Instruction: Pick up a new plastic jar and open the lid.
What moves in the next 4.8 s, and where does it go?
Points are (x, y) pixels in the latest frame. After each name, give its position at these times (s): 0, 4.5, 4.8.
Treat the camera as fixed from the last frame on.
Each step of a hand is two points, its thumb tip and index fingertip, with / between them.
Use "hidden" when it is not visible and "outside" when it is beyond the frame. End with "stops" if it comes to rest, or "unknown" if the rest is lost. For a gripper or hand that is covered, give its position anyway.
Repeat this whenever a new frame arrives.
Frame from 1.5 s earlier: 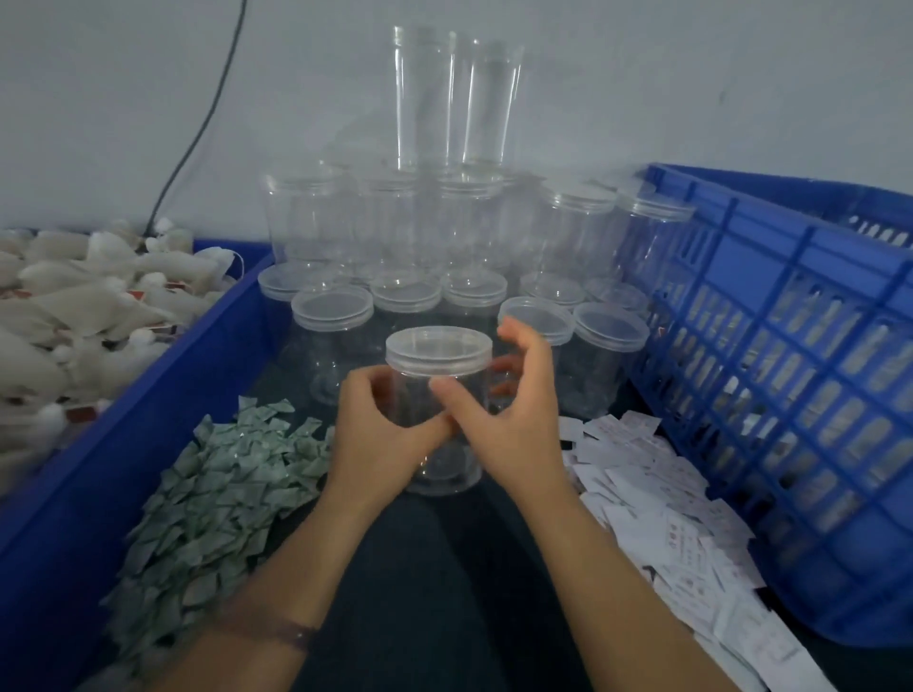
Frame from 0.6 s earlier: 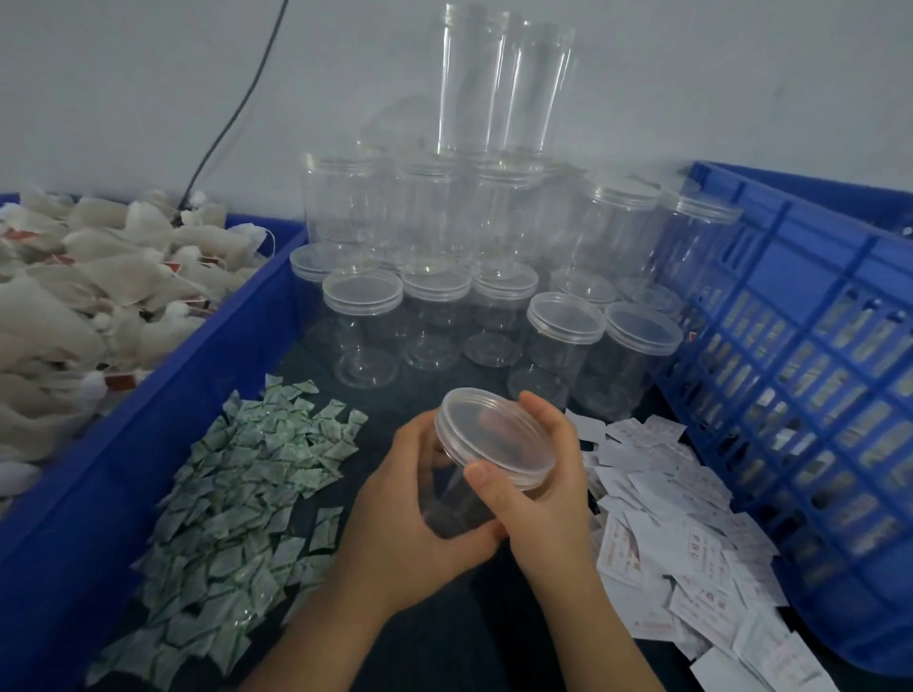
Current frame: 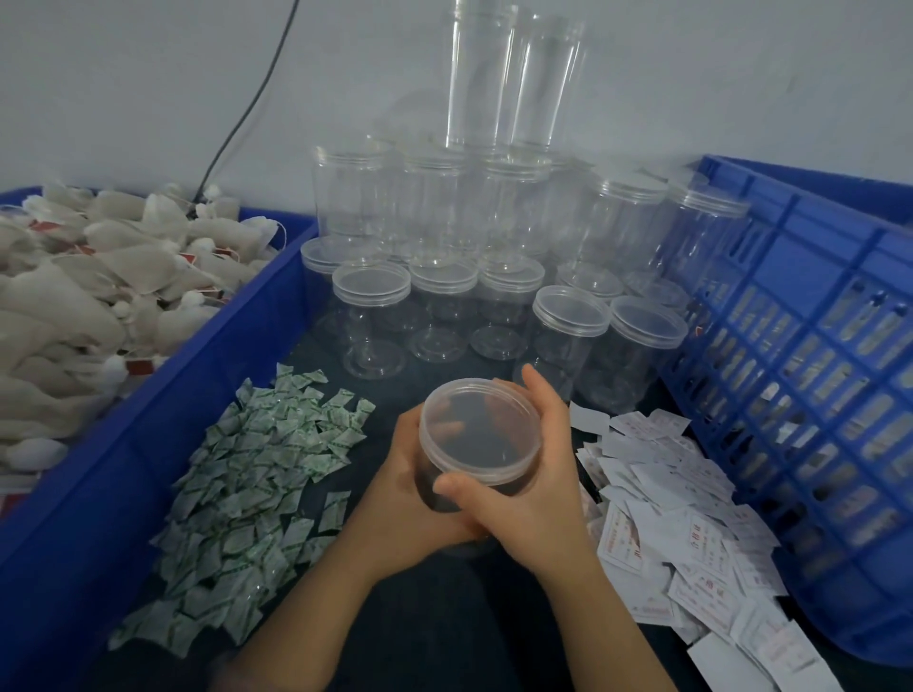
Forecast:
clear plastic jar lid: (481, 429) (468, 416) (464, 419)
left hand: (498, 535)/(460, 413) (515, 501)/(463, 407) (509, 505)/(468, 404)
right hand: (437, 489)/(506, 370) (380, 425)/(423, 342) (366, 412)/(392, 342)

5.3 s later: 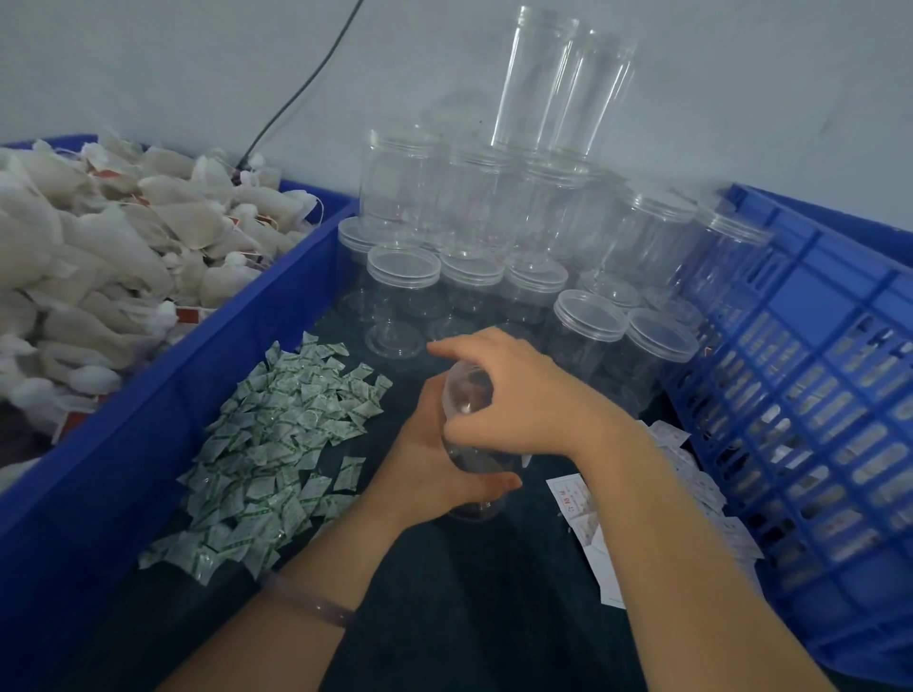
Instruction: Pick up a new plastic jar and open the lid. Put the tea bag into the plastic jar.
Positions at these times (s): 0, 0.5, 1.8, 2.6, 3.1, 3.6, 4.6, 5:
clear plastic jar: (481, 449) (479, 446) (448, 436) (360, 416) (357, 437) stops
clear plastic jar lid: (488, 398) (486, 386) hidden (481, 422) stops
white tea bag with red tag: hidden hidden hidden hidden hidden (318, 293) (337, 464) (339, 460)
white tea bag with red tag: hidden hidden hidden hidden hidden hidden (219, 286) (275, 250)
left hand: (517, 484)/(485, 381) (521, 483)/(482, 378) (467, 490)/(440, 373) (305, 256)/(325, 237) (175, 305)/(177, 311) (306, 226)/(313, 212) (188, 289)/(198, 297) (280, 237)/(287, 203)
right hand: (442, 425)/(425, 349) (433, 428)/(426, 327) (503, 387)/(455, 377) (297, 470)/(371, 347) (299, 479)/(379, 366) stops

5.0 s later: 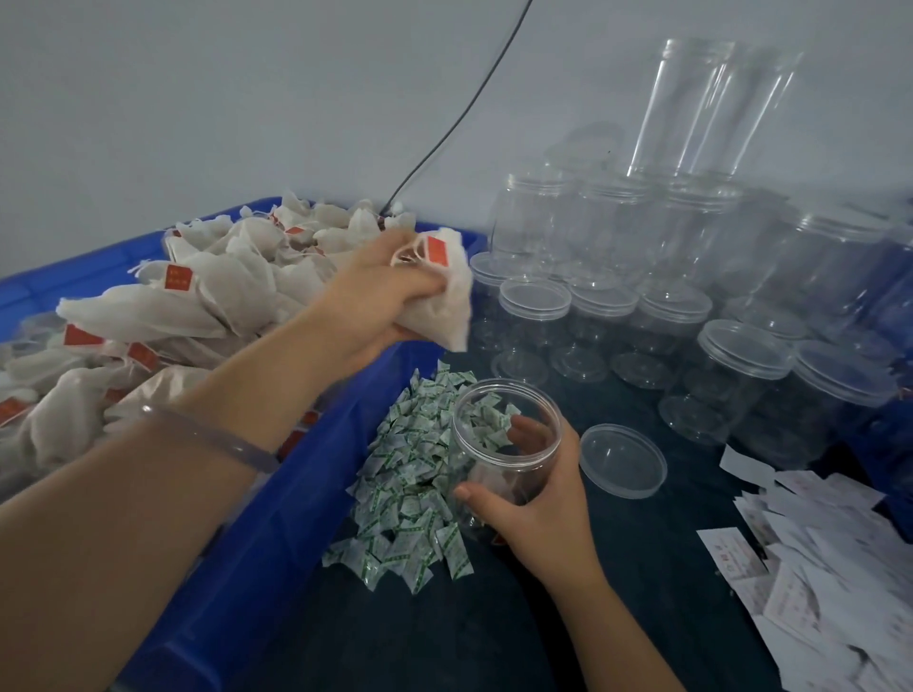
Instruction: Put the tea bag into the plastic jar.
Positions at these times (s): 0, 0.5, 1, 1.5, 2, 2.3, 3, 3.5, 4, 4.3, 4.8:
white tea bag with red tag: (439, 293) (496, 458) (497, 458) (490, 473) (484, 467) (483, 468) (484, 472) hidden hidden hidden hidden
white tea bag with red tag: hidden hidden (379, 325) (518, 442) (516, 473) (515, 474) (516, 483) hidden hidden hidden hidden
white tea bag with red tag: hidden hidden hidden hidden hidden (367, 337) (552, 404) (504, 449) (487, 444) stops
left hand: (444, 281)/(452, 251) (408, 320)/(446, 306) (370, 329)/(372, 326) (505, 433)/(555, 418) (360, 348)/(373, 358) (373, 287)/(374, 297) (529, 389)/(522, 396) (522, 425)/(494, 439) (357, 335)/(360, 331) (357, 327)/(362, 331) (357, 240)/(360, 229)

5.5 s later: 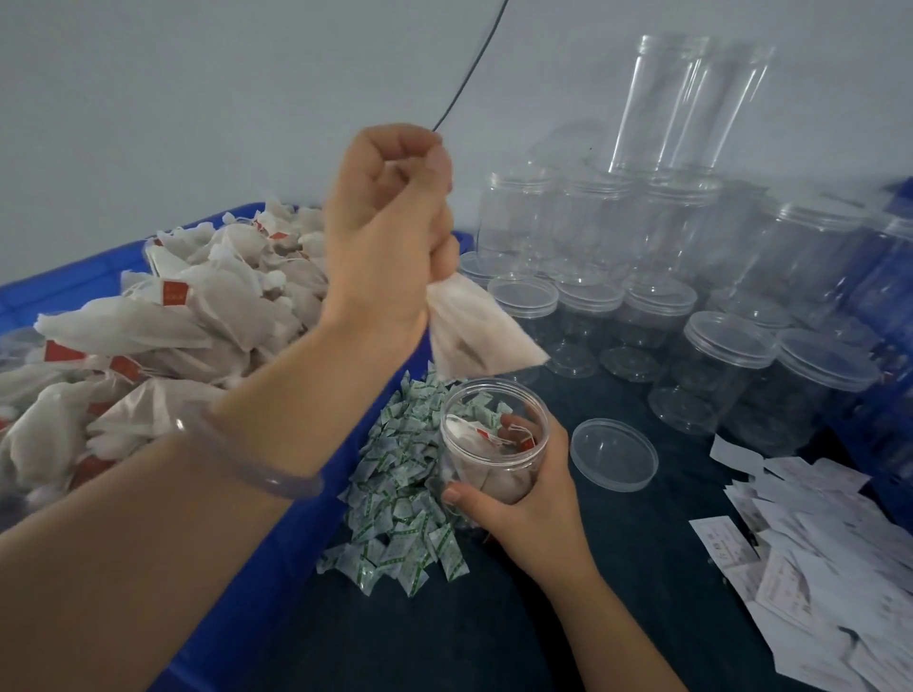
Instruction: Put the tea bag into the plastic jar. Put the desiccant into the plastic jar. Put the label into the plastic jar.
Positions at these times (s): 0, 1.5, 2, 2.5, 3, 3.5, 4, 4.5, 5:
clear plastic jar: (491, 458) (621, 496) stops
white tea bag with red tag: (476, 332) (643, 477) stops
green desiccant packet: hidden hidden (587, 406) (637, 443) (637, 531) stops
white paper label: hidden hidden hidden hidden hidden hidden hidden (858, 556) (895, 525)
left hand: (443, 174)/(435, 161) (485, 496)/(489, 479) (579, 405)/(614, 388) (626, 428)/(656, 427) (580, 410)/(614, 419) (567, 425)/(605, 425) stops
right hand: (439, 498)/(509, 396) (568, 536)/(634, 433) (570, 528)/(631, 435) (575, 529)/(636, 432) (586, 529)/(632, 436) (722, 479)/(742, 461) (794, 516)/(790, 519) (764, 524)/(799, 554) (902, 518)/(885, 485)

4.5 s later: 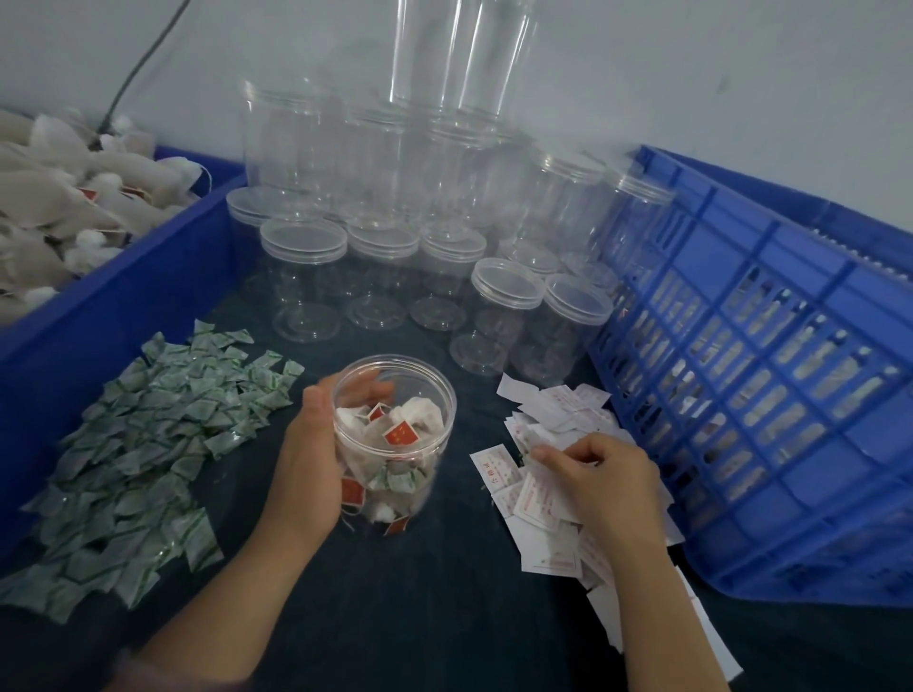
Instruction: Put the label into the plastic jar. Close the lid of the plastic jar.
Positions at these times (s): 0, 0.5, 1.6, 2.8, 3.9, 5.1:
clear plastic jar: (391, 442) (393, 443) (390, 443) (382, 444) (375, 453) (381, 460)
clear plastic jar lid: hidden hidden hidden (405, 370) (372, 388) (373, 399)
white tea bag with red tag: (414, 421) (414, 422) hidden (395, 426) hidden hidden
white paper label: (588, 459) (614, 430) (384, 432) (360, 476) (358, 486) (363, 493)
right hand: (527, 447)/(551, 466) (617, 424)/(609, 399) (385, 384)/(372, 379) (395, 376)/(398, 351) (305, 421)/(287, 359) (291, 448)/(287, 388)

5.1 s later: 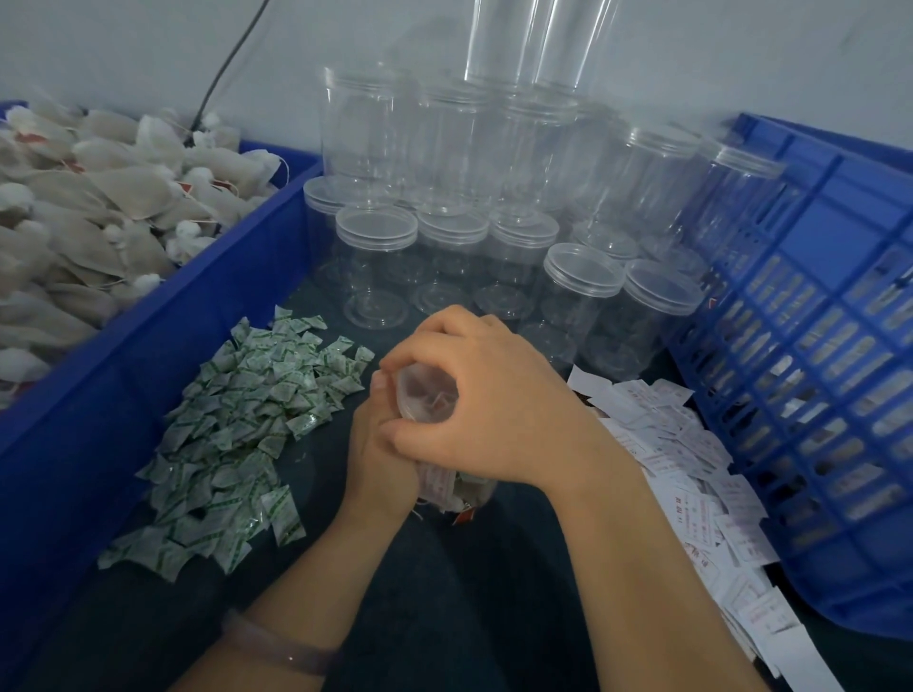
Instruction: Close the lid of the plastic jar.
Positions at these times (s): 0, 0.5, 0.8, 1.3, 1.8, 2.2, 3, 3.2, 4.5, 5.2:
clear plastic jar: (454, 449) (458, 446) (457, 444) (457, 445) (456, 442) (456, 444) (456, 442) (473, 440) (459, 431) (460, 437)
clear plastic jar lid: (449, 388) (460, 390) (456, 390) (457, 392) (457, 392) (455, 394) (459, 386) (477, 376) (464, 379) (461, 377)
green desiccant packet: hidden (475, 472) (473, 472) (473, 472) (474, 470) (474, 470) (474, 468) (492, 460) hidden hidden
white paper label: (437, 482) (438, 473) (437, 475) (436, 472) (436, 472) (436, 471) (433, 468) (450, 448) hidden (443, 448)
left hand: (387, 364)/(450, 360) (383, 365)/(457, 370) (381, 365)/(458, 372) (381, 361)/(455, 370) (386, 366)/(457, 375) (377, 359)/(458, 373) (392, 349)/(465, 358) (496, 447)/(472, 356) (506, 468)/(445, 344) (496, 456)/(454, 370)
right hand: (371, 433)/(366, 374) (417, 444)/(427, 328) (395, 446)/(412, 323) (387, 427)/(410, 325) (411, 414)/(421, 336) (381, 411)/(396, 329) (402, 436)/(398, 336) (423, 407)/(417, 336) (397, 435)/(414, 319) (398, 423)/(405, 328)

